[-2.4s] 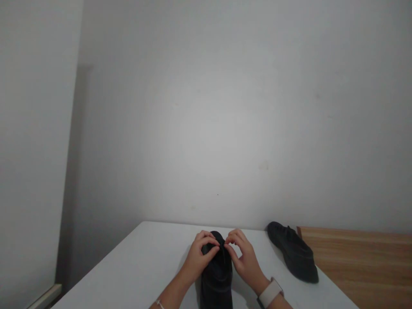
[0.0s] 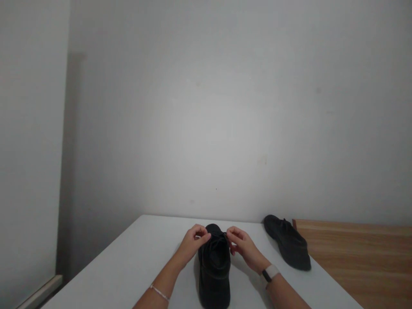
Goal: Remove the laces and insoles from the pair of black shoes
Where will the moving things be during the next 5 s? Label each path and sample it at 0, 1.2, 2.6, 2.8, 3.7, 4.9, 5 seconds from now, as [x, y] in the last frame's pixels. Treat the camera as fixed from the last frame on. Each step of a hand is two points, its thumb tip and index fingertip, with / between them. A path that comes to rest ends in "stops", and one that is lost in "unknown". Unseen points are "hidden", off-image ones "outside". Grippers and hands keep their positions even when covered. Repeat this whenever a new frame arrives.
left hand: [211, 234]/[208, 237] [209, 232]/[207, 235] [209, 235]/[207, 238] [209, 233]/[207, 236] [207, 231]/[205, 236] [205, 228]/[202, 236] [201, 223]/[200, 231]
right hand: [227, 234]/[228, 240] [229, 234]/[230, 238] [225, 235]/[226, 239] [225, 233]/[227, 238] [228, 233]/[229, 239] [231, 230]/[232, 237] [235, 225]/[234, 234]

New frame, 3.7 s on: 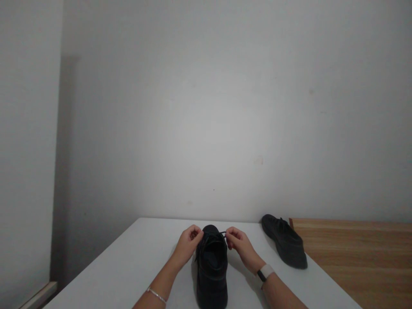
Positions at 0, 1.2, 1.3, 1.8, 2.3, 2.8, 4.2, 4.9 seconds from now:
left hand: [205, 231]/[202, 237] [203, 229]/[200, 237] [198, 224]/[198, 232] [193, 220]/[195, 230] [206, 235]/[203, 238] [207, 234]/[205, 240] [203, 233]/[199, 240] [205, 233]/[198, 242]
right hand: [225, 233]/[227, 239] [228, 230]/[229, 237] [232, 225]/[231, 234] [239, 220]/[233, 231] [222, 236]/[222, 238] [221, 236]/[222, 241] [224, 236]/[226, 242] [226, 237]/[229, 243]

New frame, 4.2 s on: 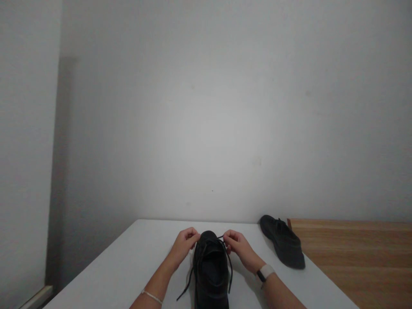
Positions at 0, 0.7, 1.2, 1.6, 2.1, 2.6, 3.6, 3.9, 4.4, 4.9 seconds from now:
left hand: [202, 234]/[197, 241] [203, 234]/[196, 243] [204, 235]/[196, 247] [203, 234]/[196, 244] [183, 218]/[185, 228] [183, 219]/[188, 234] [188, 220]/[193, 241] [205, 237]/[204, 242] [204, 233]/[203, 237] [203, 235]/[201, 237]
right hand: [223, 237]/[225, 243] [224, 238]/[228, 244] [226, 234]/[228, 242] [226, 234]/[227, 243] [236, 223]/[235, 231] [248, 219]/[244, 222] [221, 240]/[219, 242] [219, 240]/[220, 242] [220, 237]/[221, 242] [223, 234]/[225, 238]

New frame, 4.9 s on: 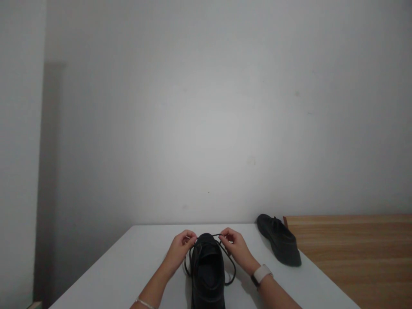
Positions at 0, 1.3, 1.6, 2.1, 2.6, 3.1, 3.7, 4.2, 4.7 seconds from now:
black shoelace: [213, 236] [212, 236] [209, 224] [224, 238] [220, 243] [208, 233] [189, 219] [102, 286] [113, 292]
left hand: [199, 238]/[197, 241] [197, 235]/[191, 244] [178, 223]/[179, 228] [198, 240]/[194, 250] [198, 237]/[192, 247] [183, 225]/[178, 236] [198, 217]/[199, 214] [111, 253]/[110, 263] [113, 283]/[112, 264]
right hand: [219, 236]/[221, 240] [221, 237]/[223, 247] [237, 222]/[235, 230] [245, 218]/[241, 223] [218, 247]/[222, 249] [226, 230]/[230, 237] [188, 222]/[190, 221] [201, 234]/[199, 235] [216, 265]/[206, 251]

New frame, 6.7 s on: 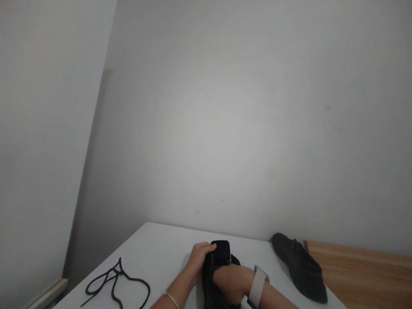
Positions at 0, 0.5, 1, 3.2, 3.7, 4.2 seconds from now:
black shoe: [219, 271] [218, 270] [218, 272] [215, 278] [197, 255] [141, 225]
right hand: [221, 304]/outside [220, 302]/[225, 299] [225, 297]/[224, 300] unknown

